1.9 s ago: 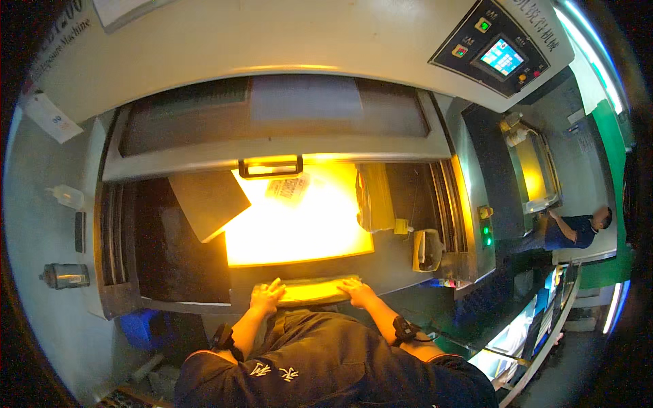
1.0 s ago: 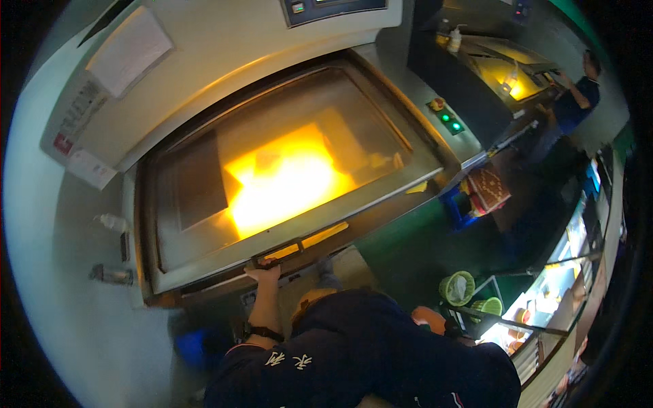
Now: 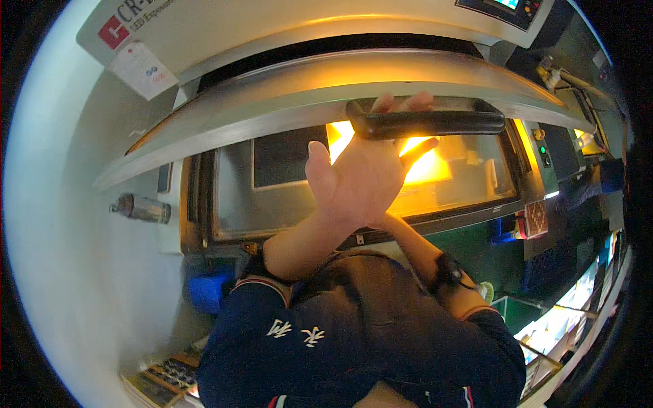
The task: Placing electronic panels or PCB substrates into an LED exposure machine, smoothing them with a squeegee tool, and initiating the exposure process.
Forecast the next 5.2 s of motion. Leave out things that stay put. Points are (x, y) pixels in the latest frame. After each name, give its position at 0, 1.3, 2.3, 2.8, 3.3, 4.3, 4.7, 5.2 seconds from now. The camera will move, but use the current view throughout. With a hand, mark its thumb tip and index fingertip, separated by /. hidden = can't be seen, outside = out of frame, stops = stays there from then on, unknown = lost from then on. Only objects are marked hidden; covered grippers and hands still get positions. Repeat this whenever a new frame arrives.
metal-framed clear lid with black handle: (352, 82) (544, 186) (544, 186) (544, 186) (544, 186) (544, 186) (297, 85) (325, 147)
dark panel: (288, 158) (377, 213) outside outside outside hidden hidden hidden
green PCB panel: hidden outside outside outside (393, 391) (285, 173) (294, 140) (294, 140)
left hand: (301, 144)/(396, 87) (359, 156)/(391, 165) outside outside (374, 331)/(381, 332) (304, 212)/(306, 202) (291, 208)/(288, 188) (328, 254)/(333, 238)
right hand: (343, 210)/(348, 212) (355, 211)/(362, 212) (296, 395)/(299, 394) outside/(310, 401) (306, 382)/(294, 377) (361, 234)/(365, 230) (427, 115)/(445, 87) (376, 253)/(394, 241)

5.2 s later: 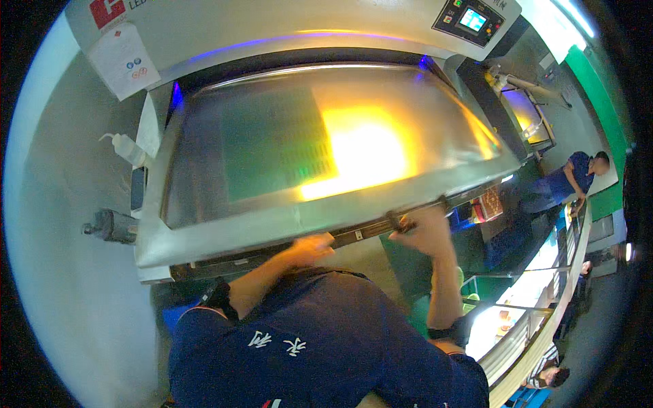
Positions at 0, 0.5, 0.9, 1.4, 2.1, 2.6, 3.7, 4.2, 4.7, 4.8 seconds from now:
yellow squeegee: hidden hidden hidden hidden hidden hidden (437, 273) (472, 231) (381, 204) (370, 213)
left hand: (332, 253)/(330, 239) (280, 207)/(273, 190) (274, 213)/(266, 194) (332, 221)/(306, 192) (349, 222)/(318, 192) unknown
right hand: (393, 238)/(406, 226) (366, 266)/(375, 258) (366, 265)/(371, 260) (388, 256)/(387, 248) (390, 256)/(389, 251) (395, 232)/(394, 228) (433, 305)/(431, 305) (472, 260)/(472, 254) (433, 211)/(420, 200) (424, 211)/(409, 202)

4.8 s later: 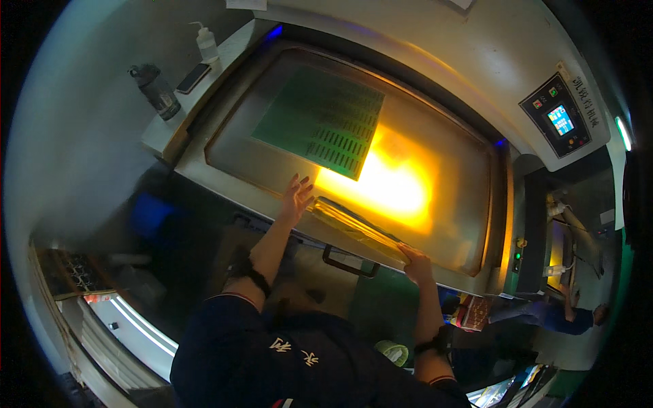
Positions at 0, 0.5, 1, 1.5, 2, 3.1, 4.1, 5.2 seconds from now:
yellow squeegee: (359, 230) (287, 205) (322, 94) (327, 76) (291, 192) (375, 97) (348, 214) (334, 220)
left hand: (299, 185)/(300, 171) (239, 199)/(257, 189) (286, 89)/(295, 89) (293, 73)/(308, 64) (242, 190)/(265, 181) (337, 92)/(354, 85) (287, 198)/(305, 188) (278, 214)/(303, 202)
right hand: (408, 263)/(401, 245) (326, 229)/(323, 211) (360, 116)/(351, 100) (360, 96)/(351, 80) (329, 229)/(323, 205) (405, 120)/(397, 105) (368, 234)/(366, 211) (364, 245)/(363, 229)

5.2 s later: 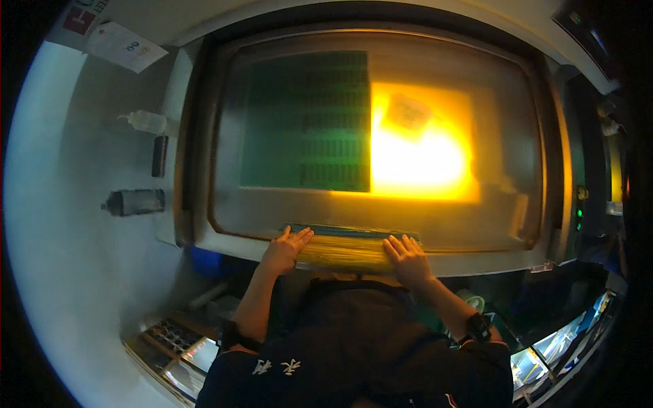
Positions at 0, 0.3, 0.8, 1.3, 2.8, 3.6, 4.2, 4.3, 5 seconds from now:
yellow squeegee: (347, 250) (300, 133) (307, 50) (301, 199) (335, 229) hidden hidden hidden hidden
metal-framed clear lid with black handle: hidden hidden hidden hidden (386, 85) (407, 82) (368, 34) stops
green PCB panel: hidden hidden hidden hidden (287, 176) (287, 176) (287, 176) (287, 176) (299, 120)
gray panel: hidden hidden hidden hidden (435, 102) (435, 102) (435, 102) (435, 102) (438, 142)
left hand: (292, 257)/(311, 234) (255, 141)/(270, 123) (263, 63)/(270, 55) (255, 210)/(268, 190) (334, 207)/(360, 210) (291, 307)/(330, 329) (292, 403)/(394, 347) (262, 287)/(321, 227) (243, 166)/(228, 164)
right hand: (390, 259)/(385, 241) (355, 143)/(343, 127) (357, 55)/(342, 42) (346, 217)/(336, 192) (401, 322)/(399, 321) (417, 319)/(415, 317) (425, 300)/(422, 301) (435, 290)/(430, 292) (476, 210)/(511, 203)

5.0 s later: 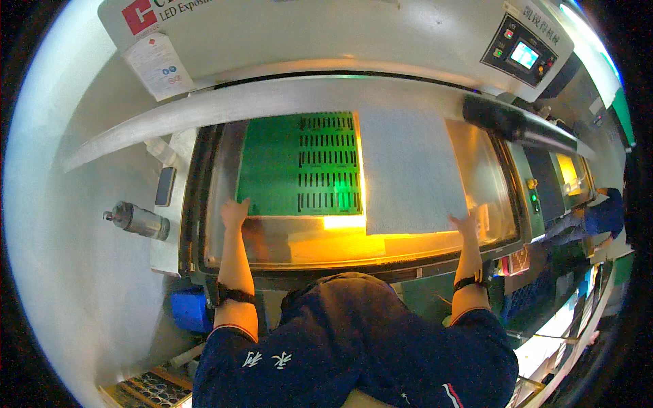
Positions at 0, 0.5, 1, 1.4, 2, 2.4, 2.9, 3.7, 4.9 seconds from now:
green PCB panel: (300, 163) (298, 172) (298, 185) (317, 157) (317, 168) (329, 189) (427, 327) outside hidden
gray panel: (410, 171) (415, 183) (439, 219) (439, 254) (463, 379) (466, 407) outside stops
left hand: (248, 203)/(232, 202) (236, 195)/(233, 204) (231, 197)/(238, 202) (256, 190)/(259, 193) (260, 199)/(257, 186) (270, 196)/(269, 194) (339, 275)/(348, 265) outside outside
right hand: (449, 218)/(476, 206) (458, 211)/(473, 200) (478, 257)/(476, 264) (426, 337)/(430, 332) (397, 398)/(398, 391) (443, 395)/(440, 392) (401, 393)/(397, 377) outside (280, 407)/(296, 407)

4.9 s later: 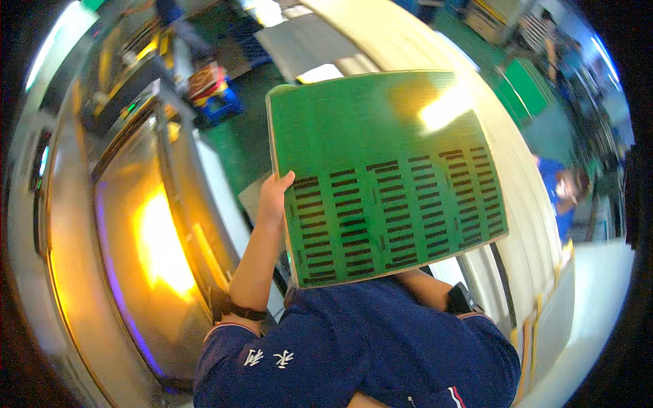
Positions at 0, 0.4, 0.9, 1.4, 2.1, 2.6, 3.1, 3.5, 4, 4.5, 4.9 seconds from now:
metal-framed clear lid with black handle: (73, 250) (73, 250) (73, 250) (73, 250) (73, 287) (136, 270) (139, 267) (137, 266) (131, 261) stops
green PCB panel: (383, 178) (182, 221) (167, 309) (148, 309) stops
left hand: (293, 173)/(301, 167) (195, 271)/(191, 266) (210, 299)/(213, 291) (200, 303)/(189, 309) (198, 307)/(194, 310) (193, 241)/(191, 227) (193, 286)/(184, 294) (196, 290)/(186, 297) (197, 270)/(183, 292) (205, 272)/(188, 299) (204, 274)/(185, 301)
right hand: (347, 265)/(338, 248) (254, 262)/(251, 261) (182, 255)/(191, 257) (55, 229)/(35, 213) (109, 218)/(98, 219) (212, 217)/(206, 205) (227, 214)/(223, 203) (224, 211)/(221, 208) (209, 187)/(211, 186) (233, 221)/(227, 219) (234, 232)/(229, 231)

